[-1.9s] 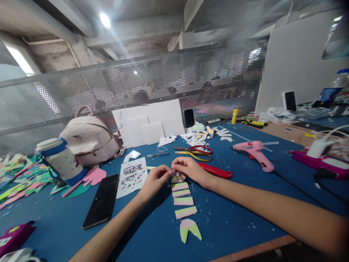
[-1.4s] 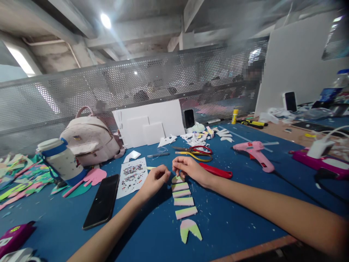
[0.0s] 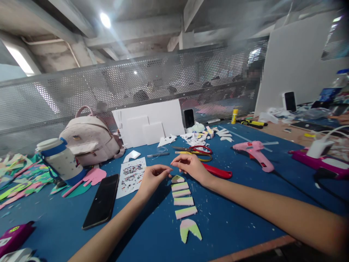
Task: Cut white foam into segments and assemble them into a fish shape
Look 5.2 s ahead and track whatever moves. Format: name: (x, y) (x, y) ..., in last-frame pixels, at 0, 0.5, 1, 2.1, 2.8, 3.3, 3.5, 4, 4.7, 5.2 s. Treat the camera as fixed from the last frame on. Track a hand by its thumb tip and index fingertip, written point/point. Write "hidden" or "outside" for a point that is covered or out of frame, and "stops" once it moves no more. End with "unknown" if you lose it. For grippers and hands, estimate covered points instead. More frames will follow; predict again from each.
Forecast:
right hand: (171, 163)/(173, 165) (171, 164)/(173, 167) (170, 165)/(172, 167) (170, 165)/(172, 168) (169, 167)/(172, 169) (170, 166)/(171, 167) (170, 165)/(171, 167) (171, 164)/(171, 167) (175, 156)/(174, 159) (170, 167)/(172, 168)

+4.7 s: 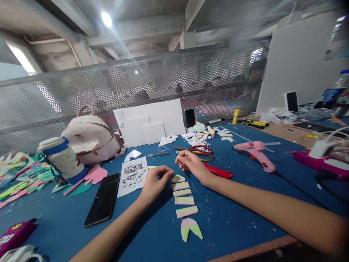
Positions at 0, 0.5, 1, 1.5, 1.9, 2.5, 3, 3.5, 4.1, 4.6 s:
clear beading thread: (176, 161) (172, 168) (174, 166) (175, 165) (173, 171) (173, 171) (176, 172) (176, 171) (174, 166) (175, 163)
left hand: (175, 170)/(173, 175) (174, 170)/(172, 176) (176, 172)/(174, 178) (174, 170)/(173, 174) (176, 172)/(177, 177) (173, 169)/(173, 173) (176, 171)/(176, 176) (172, 169)/(173, 172) (164, 163)/(166, 165) (163, 163)/(165, 165)
right hand: (176, 156)/(175, 159) (171, 166)/(173, 168) (172, 164)/(174, 166) (173, 163)/(173, 162) (171, 173)/(171, 171) (171, 176)/(172, 171) (171, 174)/(173, 170) (172, 170)/(172, 166) (172, 167)/(172, 165) (174, 163)/(173, 164)

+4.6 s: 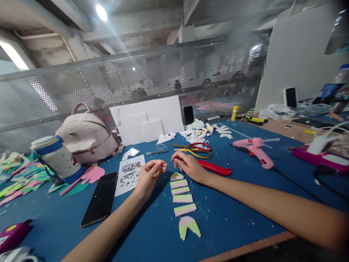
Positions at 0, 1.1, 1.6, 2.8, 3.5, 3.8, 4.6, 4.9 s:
clear beading thread: (173, 161) (184, 148) (174, 154) (158, 175) (160, 162) stops
left hand: (161, 161)/(163, 163) (155, 156)/(156, 158) (138, 162)/(138, 164) (154, 179)/(157, 180) (134, 168)/(138, 167) (134, 168)/(137, 170) (137, 170)/(139, 172) (137, 170)/(139, 170)
right hand: (172, 161)/(171, 162) (185, 143)/(182, 142) (176, 154)/(173, 154) (158, 174)/(158, 178) (159, 161)/(161, 163) stops

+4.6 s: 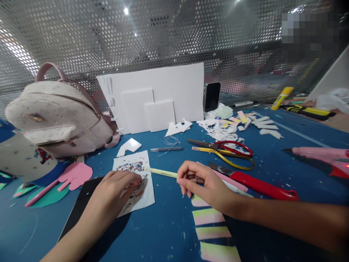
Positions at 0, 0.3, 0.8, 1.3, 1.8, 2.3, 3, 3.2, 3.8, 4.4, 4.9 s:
clear beading thread: (177, 180) (177, 180) (178, 181) (179, 181) (180, 184) (172, 204) (172, 204) (171, 205) (171, 211) (170, 212) (180, 173)
tiny tan bead: hidden hidden hidden hidden (168, 203) (170, 208) (171, 209) (171, 209) (169, 211) (170, 214) hidden
left hand: (136, 182)/(140, 184) (136, 183)/(141, 181) (137, 186)/(145, 183) (142, 191)/(150, 186) (163, 200)/(164, 196) (168, 208)/(168, 199) (170, 209)/(170, 202) (169, 208)/(169, 201) (169, 209)/(169, 201) (169, 210)/(163, 194) unknown
right hand: (176, 179)/(180, 182) (176, 180)/(180, 183) (177, 180)/(180, 184) (180, 181)/(181, 185) (180, 181)/(186, 187) (172, 205)/(180, 202) (171, 204)/(177, 201) (171, 205)/(178, 201) (171, 215)/(178, 209) (174, 213)/(172, 212) (180, 172)/(181, 174)

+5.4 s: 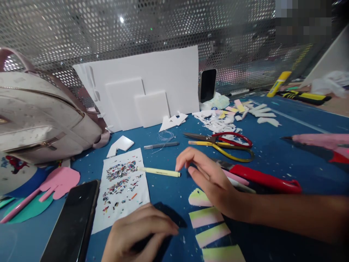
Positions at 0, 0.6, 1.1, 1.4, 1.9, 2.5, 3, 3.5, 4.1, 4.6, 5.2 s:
clear beading thread: (173, 193) (170, 221) (172, 204) (169, 208) (169, 208) (170, 206) (170, 207) (169, 197) (170, 195) (171, 218) (170, 218)
tiny shiny bead: hidden hidden hidden hidden hidden hidden hidden hidden (152, 204) (164, 221) (163, 220)
right hand: (190, 172)/(179, 172) (169, 225)/(169, 218) (170, 203)/(173, 204) (171, 202)/(174, 205) (171, 205)/(174, 208) (171, 205)/(174, 210) (170, 204)/(173, 206) (170, 196)/(172, 198) (172, 195)/(176, 197) (178, 219)/(187, 221) (178, 217)/(187, 221)

